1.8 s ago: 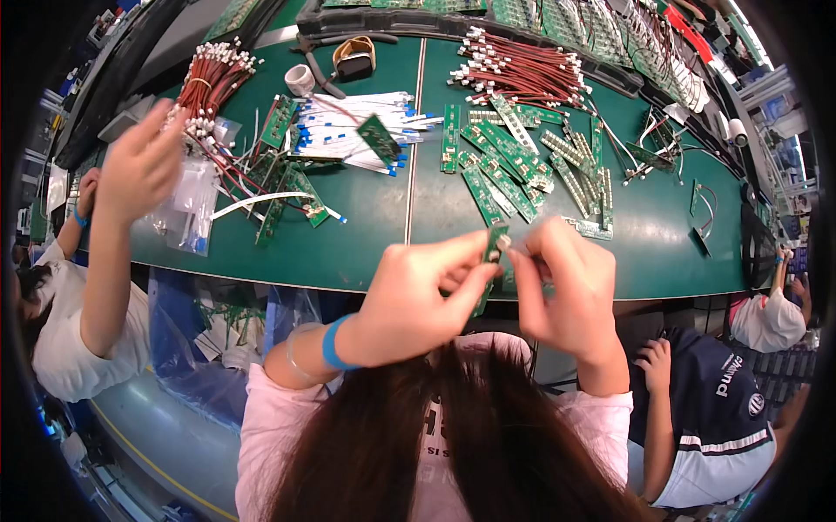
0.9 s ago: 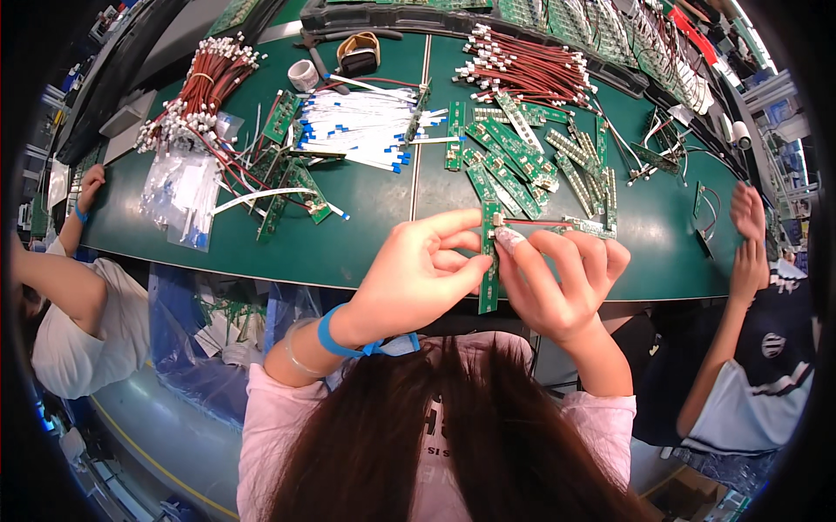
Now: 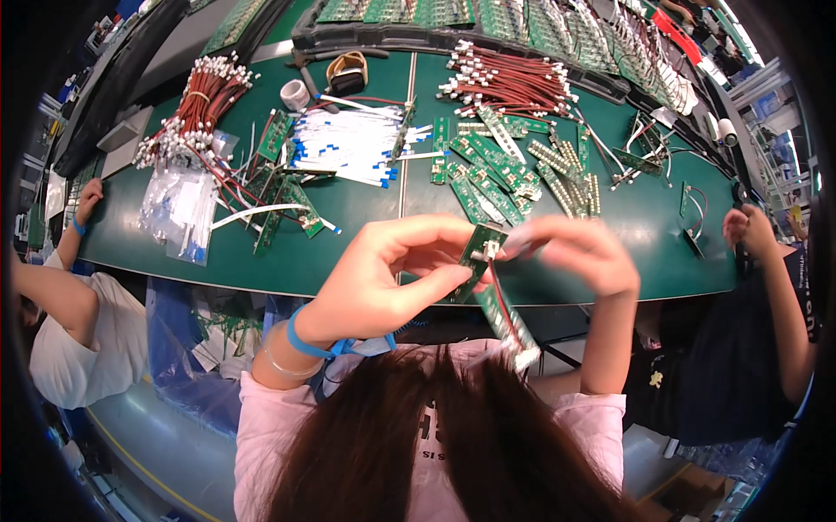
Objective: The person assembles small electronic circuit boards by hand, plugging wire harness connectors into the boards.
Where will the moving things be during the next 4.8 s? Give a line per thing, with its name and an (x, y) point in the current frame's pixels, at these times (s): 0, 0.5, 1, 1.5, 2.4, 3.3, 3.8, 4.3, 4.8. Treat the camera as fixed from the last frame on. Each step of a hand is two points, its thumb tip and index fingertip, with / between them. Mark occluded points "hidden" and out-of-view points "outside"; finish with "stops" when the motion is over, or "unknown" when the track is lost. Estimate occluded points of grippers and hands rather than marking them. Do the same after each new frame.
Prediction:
green circuit board with white sockets: (475, 261) (340, 159) (419, 200) (418, 187) (363, 181) (405, 184) (401, 187) (397, 190) (452, 216)
narrow circuit board with red wire and ribbon cable: (507, 324) (437, 270) (476, 216) (453, 207) (401, 198) (428, 214) (430, 222) (431, 231) (475, 237)
circuit board panel with attached wires: (438, 10) (438, 10) (438, 10) (438, 10) outside (112, 137) (140, 187) stops
left hand: (461, 273)/(485, 246) (338, 176)/(343, 143) (424, 209)/(429, 182) (426, 190)/(427, 177) (367, 183)/(370, 175) (401, 172)/(406, 159) (422, 165)/(411, 130) (400, 186)/(406, 187) (460, 226)/(456, 224)
right hand: (546, 252)/(513, 241) (477, 281)/(468, 264) (484, 249)/(493, 234) (464, 249)/(472, 228) outside (101, 35)/(104, 48) (120, 130)/(126, 95) (406, 143)/(386, 106) (451, 311)/(444, 288)

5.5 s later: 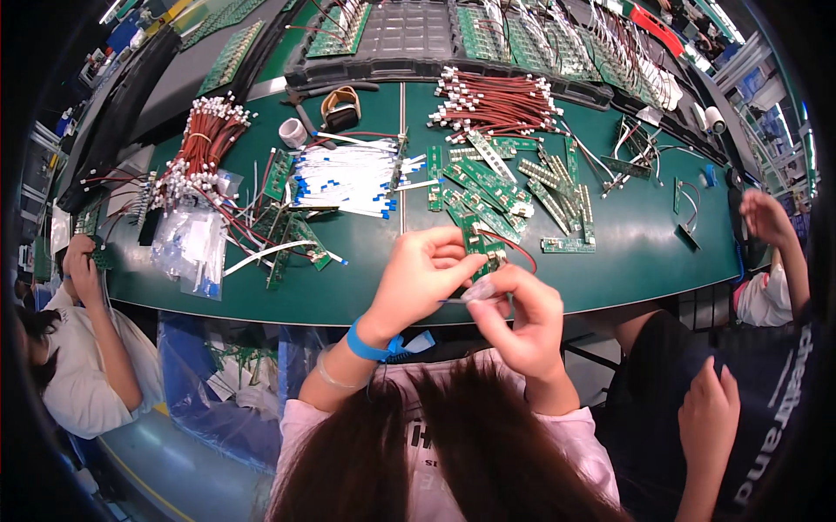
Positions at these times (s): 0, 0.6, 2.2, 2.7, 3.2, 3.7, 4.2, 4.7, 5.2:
green circuit board with white sockets: (475, 245) (493, 234) (491, 247) (482, 249) (465, 239) (505, 248) (666, 240) (676, 240) (687, 239)
narrow circuit board with red wire and ribbon cable: (495, 258) (533, 229) (530, 227) (518, 228) (512, 247) (511, 296) (654, 240) stops
left hand: (485, 259)/(478, 256) (487, 256)/(489, 237) (484, 268)/(489, 238) (480, 267)/(483, 244) (460, 243)/(464, 225) (481, 248)/(489, 230) (493, 283)/(504, 250) (237, 281)/(207, 271) (241, 208)/(230, 199)
right hand: (476, 308)/(481, 297) (509, 260)/(521, 256) (506, 270)/(516, 260) (502, 260)/(509, 254) (504, 262)/(526, 238) (535, 277)/(545, 266) (682, 200)/(688, 212) (377, 259)/(362, 183) (288, 265)/(278, 201)

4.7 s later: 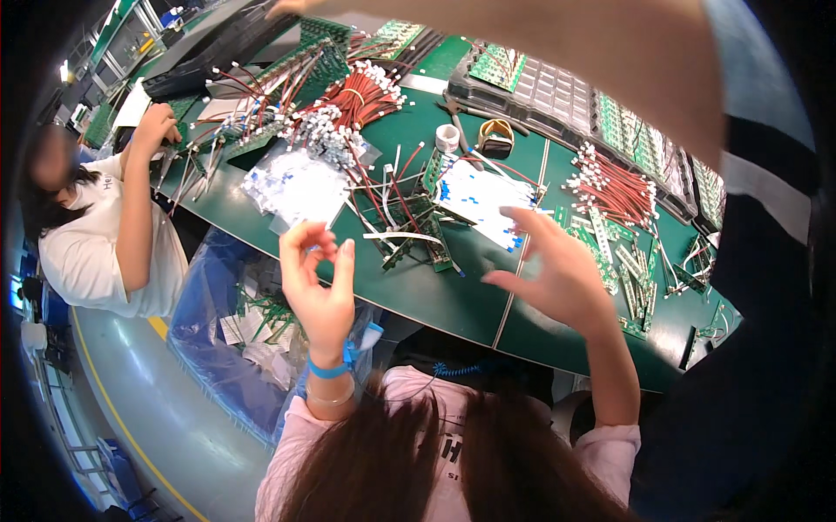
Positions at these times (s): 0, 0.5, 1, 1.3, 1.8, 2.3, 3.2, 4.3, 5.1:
bunch of wired circuit boards: (418, 222) (395, 214) (391, 204) (483, 157) (614, 205) (627, 244) stops
left hand: (352, 246)/(327, 223) (368, 179)/(352, 165) (362, 160)/(362, 169) (454, 73)/(439, 83) (571, 134)/(567, 118) (477, 218)/(480, 209) (556, 250)/(549, 237) (550, 240)/(548, 237) (571, 262)/(589, 256)
right hand: (497, 281)/(509, 213) (397, 253)/(406, 190) (398, 226)/(394, 168) (471, 178)/(482, 110) (613, 183)/(629, 155) (699, 228)/(699, 218) (618, 262)/(637, 224) (653, 263)/(664, 288) (638, 269)/(635, 259)

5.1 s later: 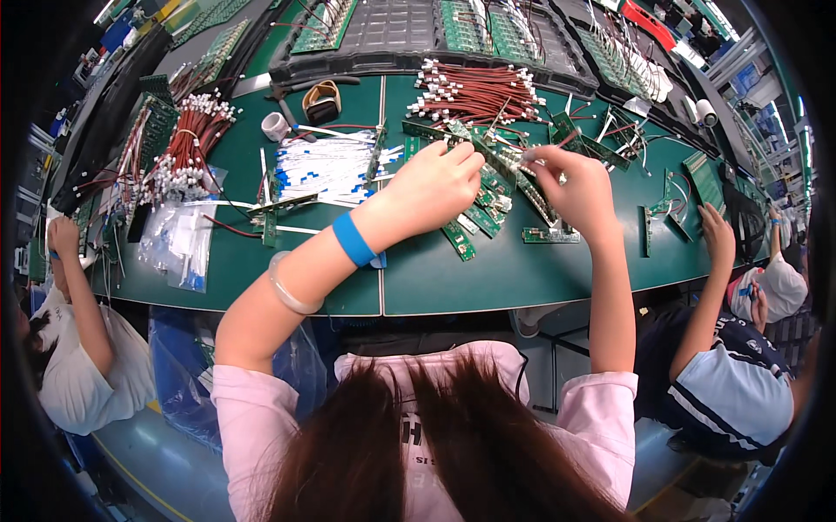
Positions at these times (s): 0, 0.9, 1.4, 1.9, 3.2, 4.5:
green circuit board with white sockets: hidden (494, 222) (470, 253) (397, 241) (413, 251) (402, 259)
narrow circuit board with red wire and ribbon cable: (522, 176) (577, 241) (467, 212) (449, 236) (438, 276) (459, 352)
left hand: (453, 191)/(472, 176) (479, 227)/(476, 214) (459, 261)/(456, 245) (395, 244)/(392, 220) (409, 272)/(406, 237) (395, 271)/(415, 234)
right hand: (540, 168)/(531, 158) (581, 192)/(574, 182) (490, 220)/(471, 202) (481, 220)/(471, 214) (436, 255)/(438, 244) (453, 301)/(414, 305)

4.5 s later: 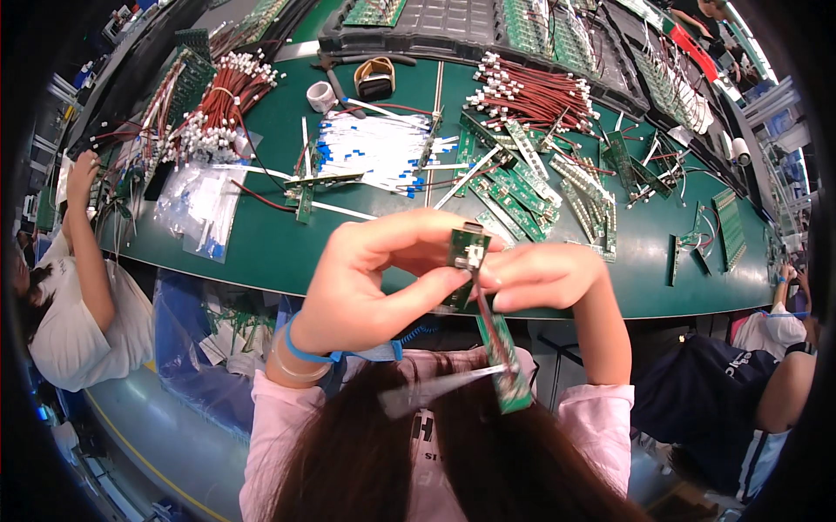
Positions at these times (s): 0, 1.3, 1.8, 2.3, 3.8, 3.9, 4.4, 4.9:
green circuit board with white sockets: (465, 261) (446, 199) (458, 197) (477, 210) (465, 230) (465, 235) (464, 239) (462, 227)
narrow circuit board with red wire and ribbon cable: (504, 363) (477, 229) (488, 209) (515, 225) (549, 221) (546, 225) (544, 243) (548, 273)
left hand: (454, 273)/(484, 237) (449, 188)/(452, 177) (466, 211)/(459, 213) (483, 231)/(455, 235) (464, 247)/(468, 217) (464, 250)/(469, 219) (459, 253)/(458, 226) (450, 222)/(457, 205)
right hand: (499, 308)/(458, 306) (516, 256)/(542, 213) (470, 265)/(469, 249) (467, 289)/(442, 272) (487, 251)/(500, 244) (488, 253)/(496, 246) (483, 259)/(495, 253) (542, 265)/(590, 231)

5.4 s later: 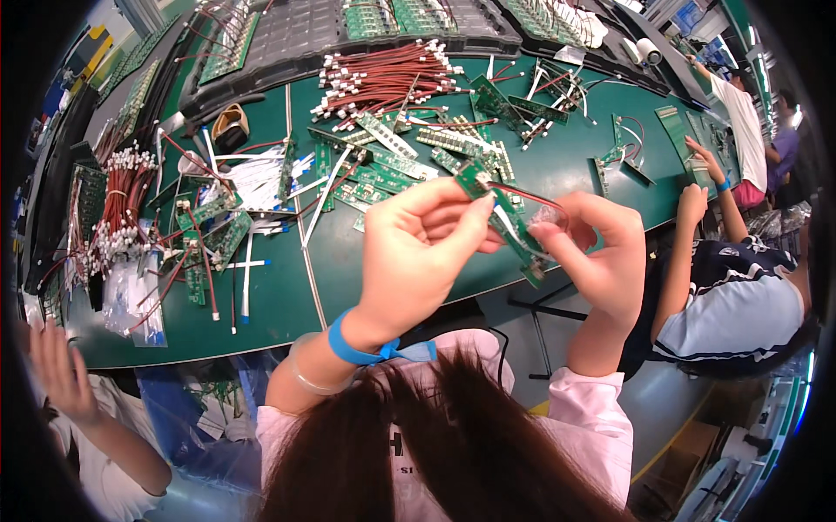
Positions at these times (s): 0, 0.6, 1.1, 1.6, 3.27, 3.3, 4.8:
green circuit board with white sockets: (499, 209) (634, 174) hidden hidden hidden hidden hidden
narrow circuit board with red wire and ribbon cable: (538, 261) (613, 171) hidden hidden hidden hidden hidden
green circuit board with white sockets: hidden hidden hidden hidden (422, 191) (424, 187) (380, 201)
narrow circuit board with red wire and ribbon cable: hidden hidden hidden hidden (522, 260) (510, 257) (449, 274)
left hand: (488, 205)/(492, 203) outside outside outside (397, 205)/(414, 180) (399, 199)/(414, 175) (336, 159)/(345, 167)
right hand: (537, 229)/(542, 218) (637, 147)/(654, 125) (647, 123)/(664, 105) (288, 216)/(256, 222) (522, 227)/(521, 221) (518, 228)/(517, 223) (424, 230)/(435, 229)

